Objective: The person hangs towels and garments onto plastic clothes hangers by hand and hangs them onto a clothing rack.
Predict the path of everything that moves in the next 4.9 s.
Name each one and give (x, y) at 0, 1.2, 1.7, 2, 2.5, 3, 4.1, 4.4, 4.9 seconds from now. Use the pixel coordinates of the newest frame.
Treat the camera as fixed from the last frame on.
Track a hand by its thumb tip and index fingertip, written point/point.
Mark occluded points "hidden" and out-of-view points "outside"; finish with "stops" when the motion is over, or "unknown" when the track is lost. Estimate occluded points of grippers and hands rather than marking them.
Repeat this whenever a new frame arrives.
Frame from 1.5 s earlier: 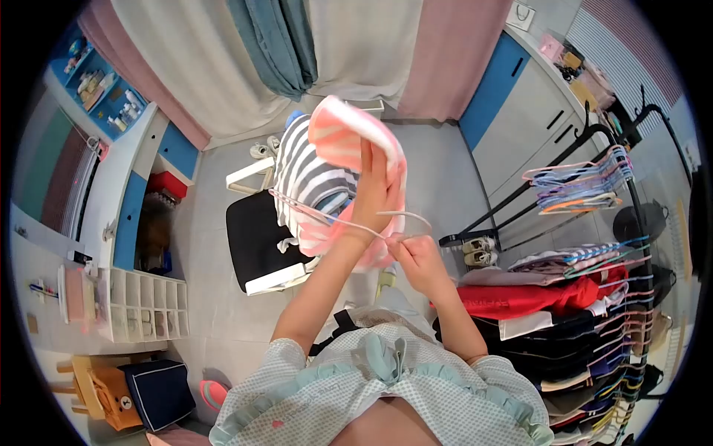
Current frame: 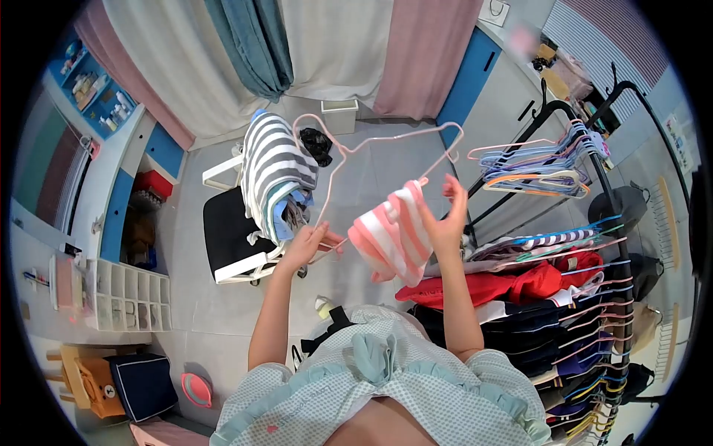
pink and white striped towel: (392, 234) (402, 250) (434, 220) (421, 234) (399, 252) (405, 252) (378, 229) (357, 211) (355, 180)
pale pink plastic hanger: (362, 156) (386, 167) (384, 177) (386, 174) (395, 191) (406, 197) (414, 166) (387, 154) (372, 141)
left hand: (326, 222)/(341, 239) (358, 252)/(362, 259) (352, 271)/(351, 271) (352, 263)/(344, 268) (340, 277)/(331, 279) (325, 238)/(321, 218) (317, 179)/(316, 176) (304, 175)/(283, 169) (375, 242)/(386, 232)
right hand: (424, 196)/(439, 185) (445, 203)/(431, 204) (477, 186)/(482, 177) (477, 185)/(479, 175) (452, 189)/(459, 166) (447, 196)/(442, 196) (449, 182)/(446, 186) (420, 178)/(417, 183) (389, 174)/(378, 169)

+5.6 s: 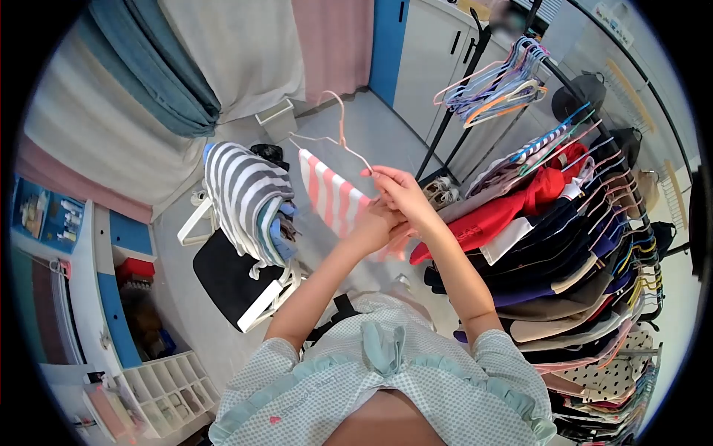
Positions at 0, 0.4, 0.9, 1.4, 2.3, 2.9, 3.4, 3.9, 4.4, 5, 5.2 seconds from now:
pink and white striped towel: (338, 198) (351, 183) (389, 235) (428, 191) (497, 138) (496, 159) (502, 170) stops
pale pink plastic hanger: (341, 148) (378, 139) (414, 173) (478, 152) (550, 103) (561, 122) (564, 116) stops
purple plastic hanger: hidden hidden hidden hidden (507, 79) (507, 79) (507, 79) (507, 79) (509, 72) (501, 65) (493, 70)
left hand: (402, 230)/(408, 220) (399, 254)/(399, 241) (374, 249)/(381, 247) (427, 207)/(436, 209) (522, 135)/(526, 135) (528, 150)/(529, 150) (513, 133)/(516, 127) (474, 103)/(475, 93) (475, 98)/(475, 93) (449, 95)/(449, 91) (433, 105)/(433, 101)
right hand: (374, 176)/(363, 174) (389, 172)/(379, 169) (400, 198)/(393, 187) (470, 171)/(459, 159) (547, 122)/(557, 109) (549, 137)/(565, 123) (533, 136)/(547, 115) (496, 100)/(503, 88) (489, 89)/(503, 88) (496, 87)/(500, 78) (493, 90)/(495, 78)

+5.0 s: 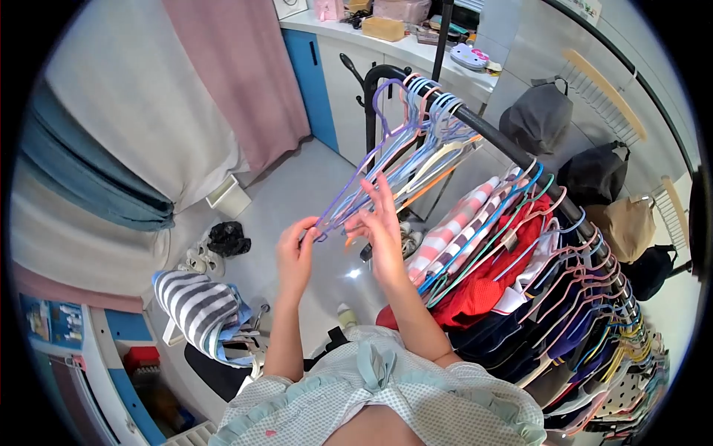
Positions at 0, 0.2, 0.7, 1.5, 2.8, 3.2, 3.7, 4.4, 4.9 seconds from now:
gray and white striped towel: (195, 309) (195, 309) (195, 309) (195, 309) (229, 344) (244, 338) (240, 310) (261, 254) (319, 300)
purple plastic hanger: (381, 151) (363, 173) (297, 264) (223, 323) (179, 347) (180, 350) (197, 359) (232, 360) (252, 308)
left hand: (312, 231)/(314, 222) (290, 259)/(292, 250) (259, 336)/(261, 329) (222, 359)/(220, 352) (181, 383)/(157, 364) (187, 367)/(203, 359) (196, 340)/(208, 330) (197, 299)/(211, 283) (264, 304)/(248, 286)
right hand: (364, 213)/(382, 175) (359, 221)/(372, 182) (301, 287)/(283, 254) (223, 324)/(226, 319) (189, 360)/(188, 343) (189, 356)/(187, 345) (206, 358)/(211, 357) (240, 353)/(252, 350) (254, 302)/(264, 298)

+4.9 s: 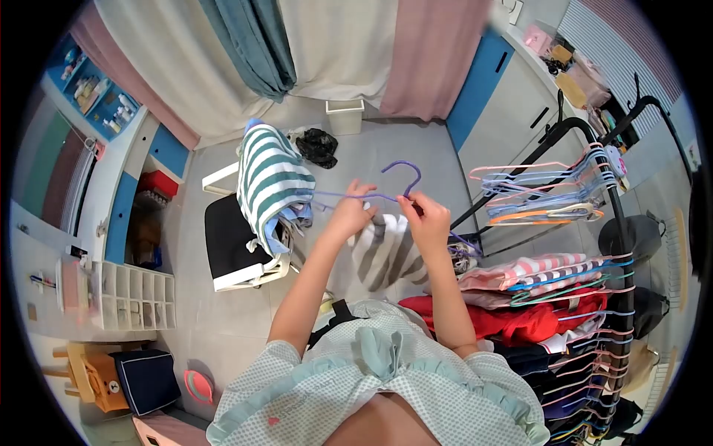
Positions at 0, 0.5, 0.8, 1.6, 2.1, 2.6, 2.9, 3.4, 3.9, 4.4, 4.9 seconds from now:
gray and white striped towel: (387, 248) (380, 220) (376, 227) (314, 209) (306, 218) (304, 214) (305, 228) (312, 245) (350, 222) (331, 240) (399, 259)
purple plastic hanger: (396, 201) (409, 196) (402, 193) (284, 141) (268, 141) (285, 139) (320, 179) (342, 199) (348, 190) (355, 212) (440, 237)
left hand: (375, 210)/(372, 185) (330, 197)/(329, 191) (326, 204)/(323, 176) (247, 204)/(245, 215) (232, 200)/(233, 208) (239, 190)/(237, 197) (261, 192)/(250, 192) (287, 189)/(288, 164) (318, 249)/(326, 243) (296, 239)/(306, 240) (360, 250)/(371, 250)
right hand: (400, 198)/(407, 202) (417, 195)/(422, 196) (411, 189)/(414, 189) (373, 187)/(375, 183) (376, 181)/(377, 170) (396, 207)/(423, 204) (390, 209)/(408, 185) (383, 243)/(377, 234) (340, 213)/(347, 196) (350, 220)/(347, 211) (417, 243)/(415, 233)

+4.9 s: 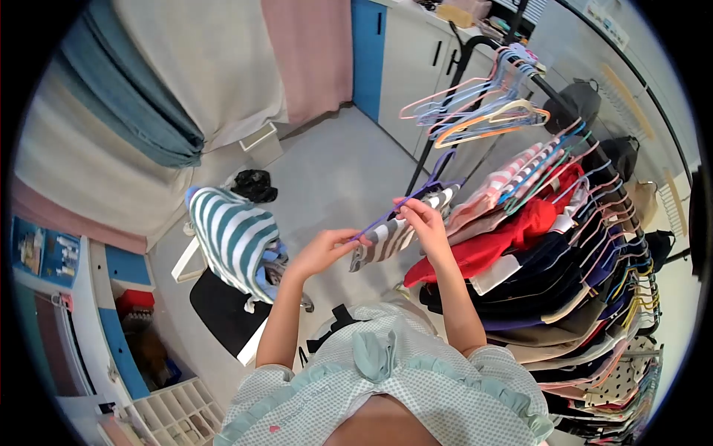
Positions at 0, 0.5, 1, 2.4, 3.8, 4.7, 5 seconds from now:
gray and white striped towel: (396, 232) (445, 184) (488, 156) (495, 177) stops
purple plastic hanger: (421, 192) (458, 156) (501, 134) (532, 160) stops
pink plastic hanger: hidden hidden hidden (498, 88) (500, 79) (459, 128) (379, 158)
left hand: (358, 244)/(367, 240) (430, 196)/(436, 191) (484, 164)/(487, 159) (439, 124)/(444, 112) (416, 140)/(416, 138) (368, 230)/(372, 227) (326, 263)/(331, 257)
right hand: (403, 210)/(396, 203) (462, 173)/(464, 150) (520, 153)/(524, 132) (467, 124)/(469, 110) (483, 133)/(477, 104) (457, 168)/(428, 131) (387, 189)/(361, 161)

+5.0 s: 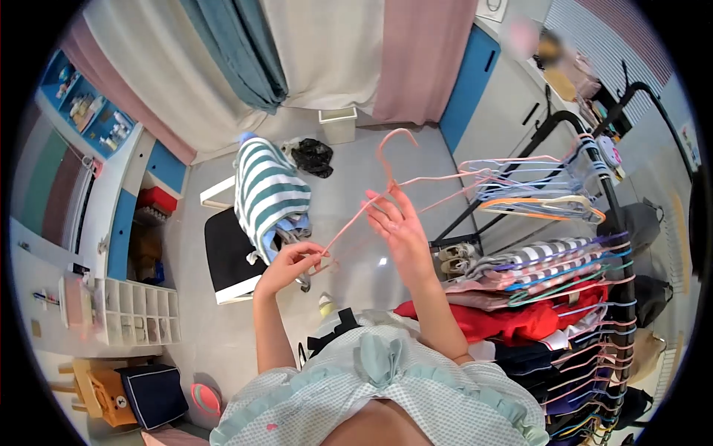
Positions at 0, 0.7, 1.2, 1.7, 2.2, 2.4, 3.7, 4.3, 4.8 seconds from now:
green and white striped towel: (270, 190) (260, 182) (253, 187) (257, 215) (294, 225) (295, 205) (400, 255) (374, 241) (380, 243)
pink plastic hanger: (393, 190) (290, 184) (263, 184) (211, 171) (243, 183) (258, 198) (393, 202) (431, 198) (412, 212)
left hand: (318, 257)/(326, 255) (271, 212)/(266, 190) (219, 186)/(226, 188) (246, 227)/(247, 201) (254, 205)/(270, 203) (246, 188)/(262, 184) (372, 230)/(360, 224) (319, 221)/(316, 215) (335, 220)/(327, 197)
right hand: (393, 222)/(389, 185) (304, 199)/(309, 190) (268, 215)/(281, 196) (234, 193)/(243, 180) (278, 190)/(283, 191) (292, 211)/(291, 205) (406, 201)/(410, 200) (435, 192)/(437, 196) (415, 206)/(420, 205)

